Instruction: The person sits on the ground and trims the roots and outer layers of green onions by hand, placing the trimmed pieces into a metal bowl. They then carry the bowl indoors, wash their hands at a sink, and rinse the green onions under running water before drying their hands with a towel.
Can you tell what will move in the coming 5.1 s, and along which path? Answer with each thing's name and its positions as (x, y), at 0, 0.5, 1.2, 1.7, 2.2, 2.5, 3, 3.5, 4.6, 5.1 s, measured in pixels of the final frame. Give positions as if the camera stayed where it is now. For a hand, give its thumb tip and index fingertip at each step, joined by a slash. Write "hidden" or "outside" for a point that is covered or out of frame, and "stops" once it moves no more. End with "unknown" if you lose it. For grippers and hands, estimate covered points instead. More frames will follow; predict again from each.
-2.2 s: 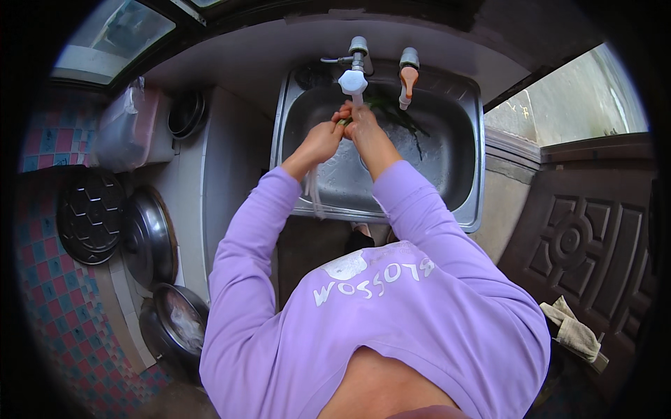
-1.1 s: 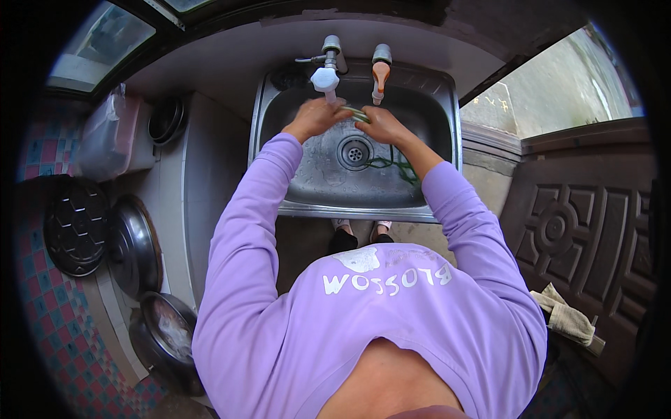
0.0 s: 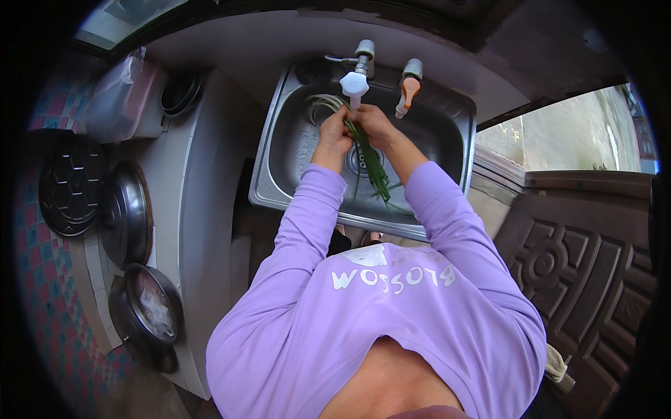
bunch of green onions: (354, 128) (364, 137) (398, 145) (386, 147) (412, 143) (411, 144) (393, 134) (408, 146) (531, 380) outside
left hand: (342, 102)/(346, 111) (351, 107)/(365, 108) (342, 104)/(341, 103) (354, 116)/(365, 125) (334, 99)/(336, 102) (337, 72)/(338, 87) (369, 85)/(347, 78) (386, 152)/(389, 139) (500, 259)/(490, 245) (487, 396)/(491, 390)
right hand: (348, 112)/(344, 115) (354, 120)/(351, 131) (395, 152)/(406, 155) (365, 137)/(369, 133) (410, 155)/(420, 155) (407, 152)/(415, 151) (391, 142)/(400, 139) (409, 157)/(417, 149) (519, 396)/(518, 389) outside

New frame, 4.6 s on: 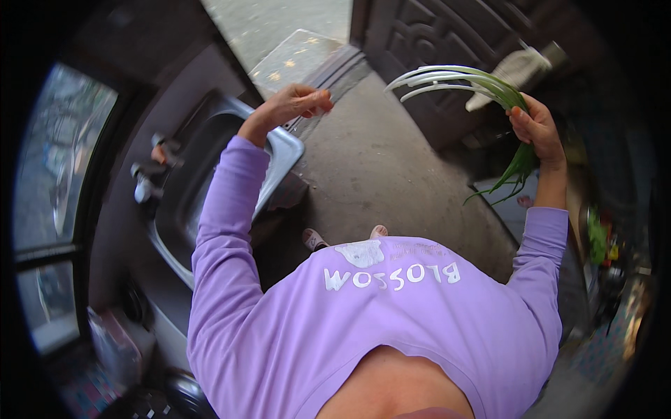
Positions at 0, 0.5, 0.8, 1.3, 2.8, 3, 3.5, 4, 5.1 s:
bunch of green onions: (495, 87) (564, 170) (573, 183) (568, 193) (569, 183) (572, 175) (570, 199) (549, 226) (568, 190)
left hand: (324, 105)/(315, 111) (515, 156)/(513, 149) (505, 144)/(498, 152) (420, 101)/(411, 105) (488, 137)/(485, 138) (496, 145)/(495, 147) (445, 119)/(449, 124) (421, 79)/(420, 90) (483, 146)/(473, 143)
right hand: (513, 107)/(506, 109) (559, 183)/(553, 184) (568, 201)/(562, 204) (571, 210)/(565, 212) (574, 204)/(567, 204) (572, 198)/(565, 198) (570, 218)/(564, 218) (540, 227)/(539, 228) (563, 167)/(566, 169)

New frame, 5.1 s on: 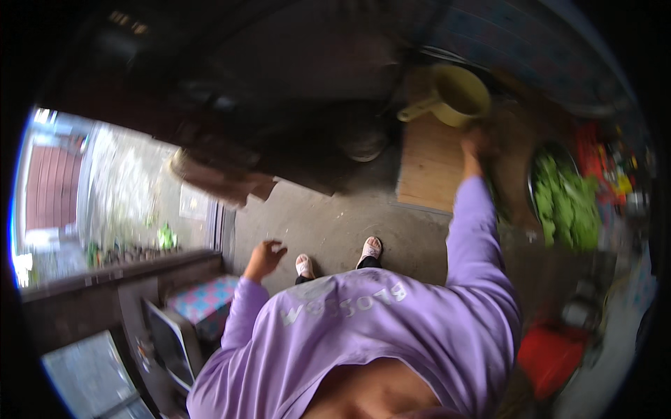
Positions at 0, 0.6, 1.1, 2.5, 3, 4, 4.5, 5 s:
beige towel: (218, 178) (221, 165) (224, 182) (238, 168) (195, 186) (218, 176) (228, 167) (232, 172)
left hand: (281, 249)/(278, 244) (241, 176)/(240, 168) (224, 205)/(229, 205) (278, 222)/(251, 186) (204, 207)/(225, 188) (219, 196)/(231, 209) (251, 210)/(240, 182) (265, 210)/(271, 204)
right hand: (474, 131)/(482, 130) (276, 185)/(283, 171) (247, 178)/(240, 182) (270, 183)/(276, 172) (220, 187)/(196, 190) (253, 187)/(239, 204) (275, 166)/(267, 165) (254, 187)/(251, 183)

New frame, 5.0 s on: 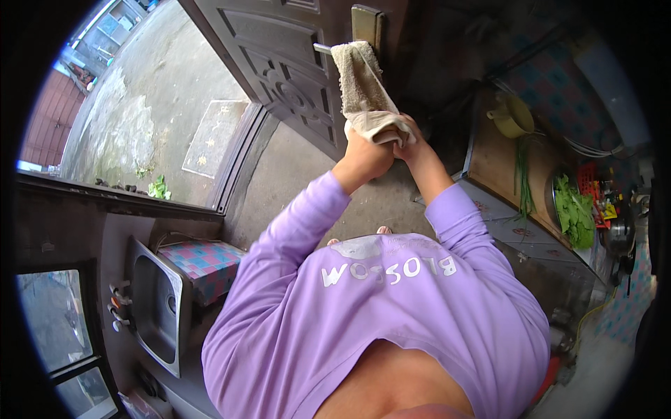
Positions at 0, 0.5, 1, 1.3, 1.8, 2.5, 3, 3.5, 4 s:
beige towel: (367, 94) (371, 93) (377, 96) (373, 90) (316, 102) (299, 81) (216, 174) hidden hidden
brown paneled door: (283, 47) (283, 47) (283, 47) (283, 47) (283, 47) (295, 3) (292, 27) (292, 27) hidden
left hand: (391, 138)/(398, 134) (384, 123)/(367, 105) (366, 144)/(355, 123) (285, 218)/(277, 214) (242, 173)/(242, 174) (196, 102)/(199, 105) (158, 111)/(160, 115) (140, 101)/(142, 103) (139, 41)/(140, 41)
right hand: (384, 115)/(371, 114) (391, 119)/(378, 116) (407, 124)/(403, 120) (409, 153)/(415, 147) (300, 49)/(301, 35) (353, 73)/(363, 76) (238, 119)/(245, 124) (184, 62)/(190, 64) (192, 41)/(194, 45)

